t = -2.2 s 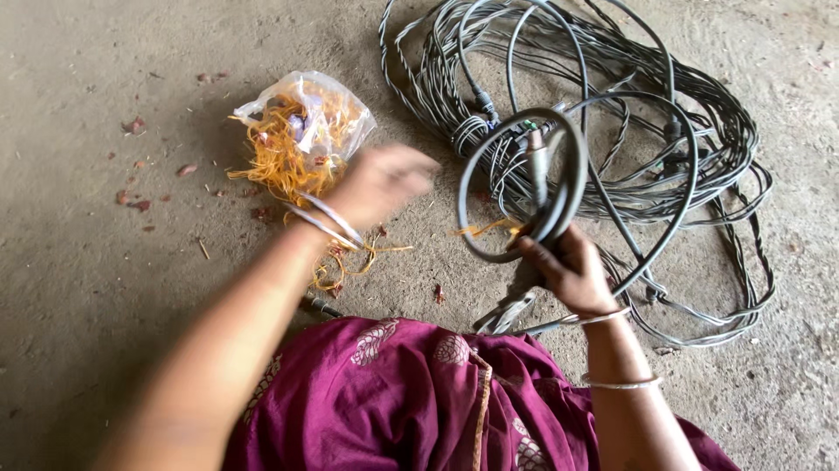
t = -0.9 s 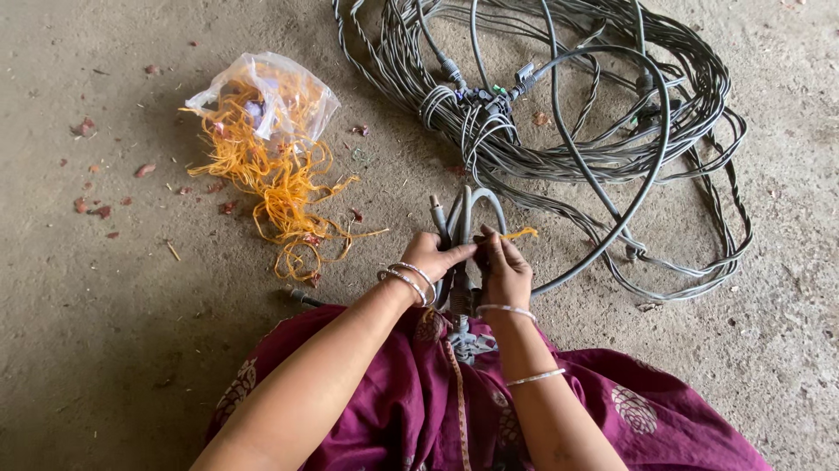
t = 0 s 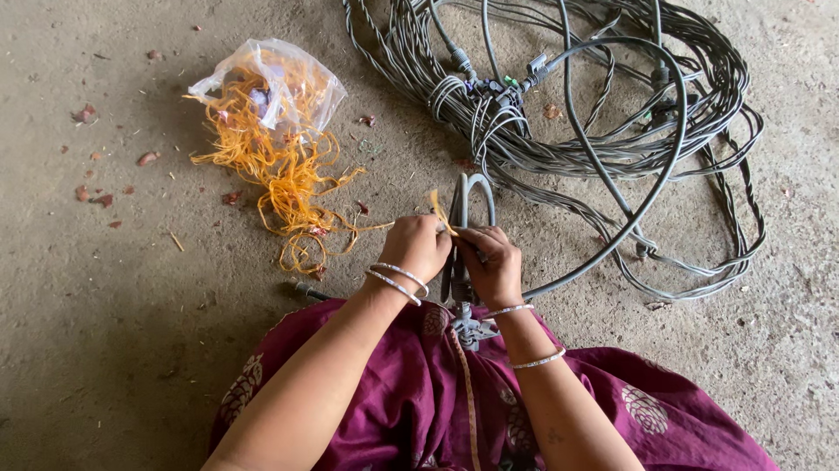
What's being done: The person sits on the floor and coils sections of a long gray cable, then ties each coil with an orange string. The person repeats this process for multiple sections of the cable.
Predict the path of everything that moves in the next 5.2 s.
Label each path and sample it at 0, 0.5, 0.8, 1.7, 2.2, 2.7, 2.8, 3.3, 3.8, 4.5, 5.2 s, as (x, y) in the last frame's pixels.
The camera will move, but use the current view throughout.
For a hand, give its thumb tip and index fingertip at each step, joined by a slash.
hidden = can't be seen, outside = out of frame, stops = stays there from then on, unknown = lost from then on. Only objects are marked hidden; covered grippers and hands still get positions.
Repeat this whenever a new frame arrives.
short orange string: (444, 220) (480, 223) (484, 233) (495, 264) (487, 261) (466, 231) (470, 227) (475, 205) (481, 224) (476, 214) (474, 222)
left hand: (449, 231)/(440, 233) (466, 215)/(453, 224) (449, 239)/(447, 227) (456, 242)/(450, 236) (457, 231)/(451, 232) (436, 205)/(435, 219) (440, 204)/(439, 218) (471, 217)/(468, 204) (471, 218)/(462, 209) (459, 232)/(457, 230) (458, 234)/(451, 236)
right hand: (461, 242)/(462, 227) (454, 247)/(454, 241) (458, 242)/(455, 235) (470, 248)/(470, 239) (462, 248)/(463, 240) (482, 242)/(482, 238) (487, 235)/(487, 234) (471, 232)/(475, 228) (462, 240)/(462, 234) (465, 245)/(497, 230) (461, 251)/(469, 239)

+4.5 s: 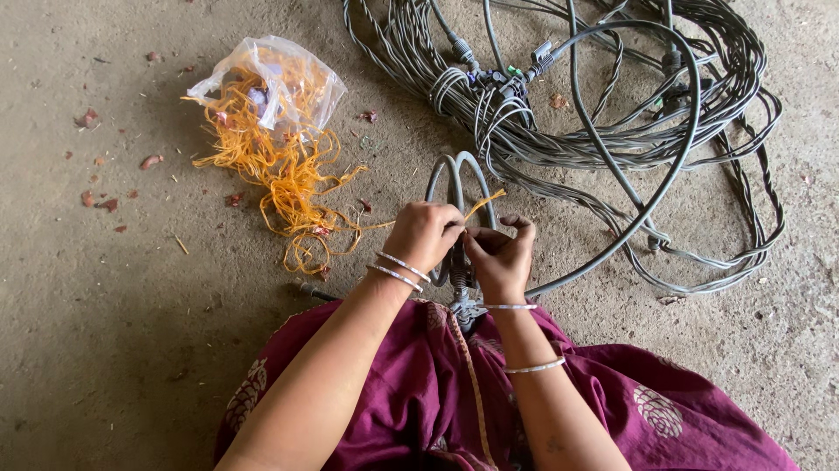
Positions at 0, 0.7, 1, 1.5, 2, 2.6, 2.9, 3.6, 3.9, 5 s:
gray cable with connector: (461, 216) (464, 214) (466, 214) (464, 215) (466, 212) (418, 158) (299, 131) outside outside outside
short orange string: (478, 205) (477, 214) (476, 219) (459, 231) (448, 211) (372, 171) (232, 161) outside outside hidden
left hand: (462, 225)/(459, 222) (461, 226)/(454, 229) (463, 227)/(457, 227) (453, 218)/(451, 215) (465, 239)/(431, 231) (413, 175)/(401, 169) (285, 158)/(276, 135) outside outside outside
right hand: (468, 237)/(501, 221) (464, 244)/(472, 232) (467, 243)/(474, 231) (474, 246)/(479, 239) (456, 256)/(461, 241) (431, 252)/(462, 189) (360, 233)/(359, 160) outside outside outside

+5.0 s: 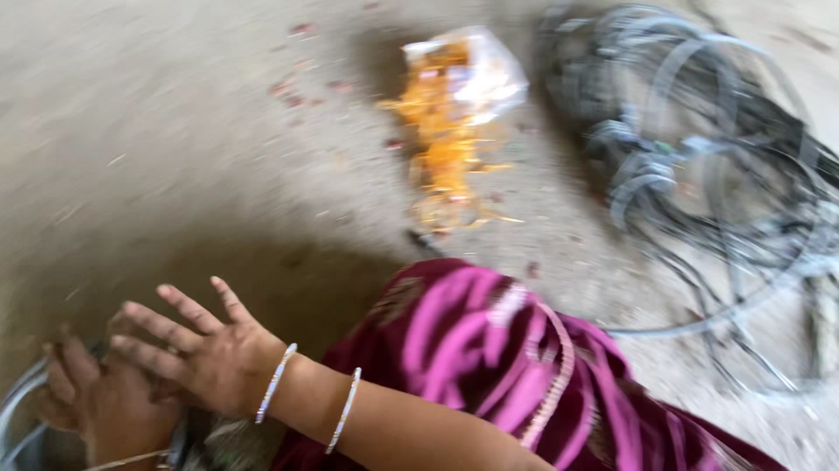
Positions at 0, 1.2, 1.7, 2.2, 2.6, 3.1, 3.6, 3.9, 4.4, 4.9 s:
gray cable with connector: (728, 144) (728, 144) (718, 110) (748, 119) (724, 173) outside (533, 21) (602, 66) (590, 124) (596, 234)
left hand: (184, 369)/(129, 319) (573, 229)/(585, 198) (608, 189)/(597, 182) (623, 178)/(627, 168) (581, 161)/(603, 151) (483, 90)/(497, 71) (481, 126)/(492, 127) (494, 146)/(505, 164) (591, 170)/(560, 137) (643, 219)/(675, 194)
right hand: (176, 386)/(130, 344) (657, 253)/(702, 236) (635, 227)/(636, 242) (645, 211)/(724, 183) (778, 199)/(776, 196) outside (788, 95)/outside (694, 233)/(677, 246) (738, 242)/(716, 238) (664, 231)/(645, 246)

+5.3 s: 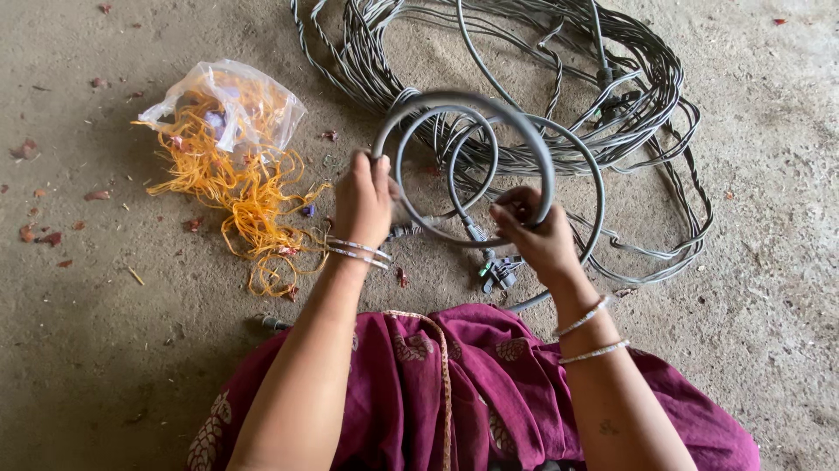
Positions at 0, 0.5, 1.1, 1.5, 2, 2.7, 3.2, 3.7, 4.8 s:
gray cable with connector: (459, 105) (473, 152) (398, 214) (428, 217) (403, 169) (436, 179) (434, 173) (402, 161) (412, 119)
left hand: (387, 159)/(390, 169) (428, 187)/(430, 199) (451, 254)/(455, 186) (446, 214)/(428, 214) (357, 158)/(355, 166) (401, 178)/(368, 155) (392, 162)/(367, 159) (327, 146)/(328, 154) (312, 142)/(325, 159)
right hand: (489, 213)/(492, 208) (446, 225)/(435, 211) (450, 236)/(462, 222) (447, 231)/(463, 207) (479, 183)/(478, 186) (477, 161)/(471, 185) (483, 183)/(477, 195) (528, 123)/(493, 169) (470, 221)/(447, 198)

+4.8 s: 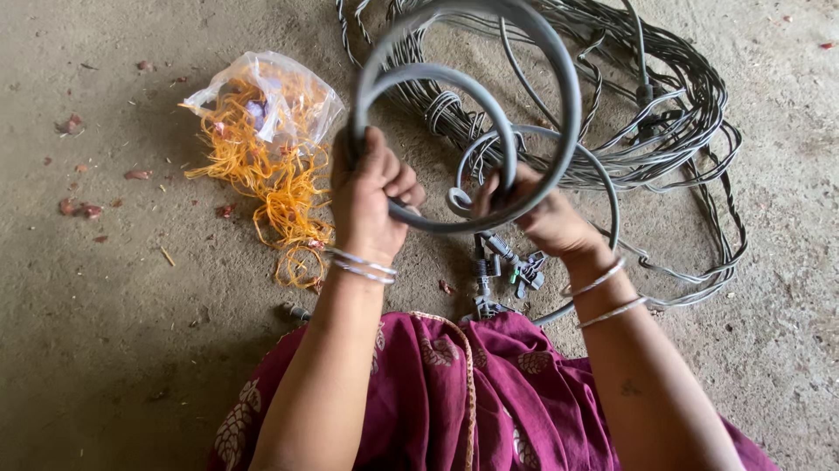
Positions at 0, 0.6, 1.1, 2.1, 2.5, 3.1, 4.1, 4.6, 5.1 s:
gray cable with connector: (465, 118) (413, 105) (406, 120) (440, 133) (407, 118) (438, 106) (362, 123) (437, 138) (362, 88)
gray cable with connector: (612, 203) (612, 203) (612, 203) (612, 203) (541, 134) (594, 82) (545, 186) (514, 254) (508, 191)
left hand: (363, 132)/(371, 150) (339, 132)/(334, 131) (349, 161)/(344, 163) (458, 184)/(476, 180) (404, 164)/(409, 159) (399, 175)/(395, 155) (323, 182)/(332, 208) (362, 172)/(361, 166) (340, 149)/(342, 153)
right hand: (512, 225)/(488, 200) (581, 67)/(543, 108) (448, 172)/(467, 137) (476, 140)/(523, 152) (529, 135)/(542, 142) (604, 87)/(626, 132) (542, 134)/(619, 115) (685, 48)/(670, 49) outside

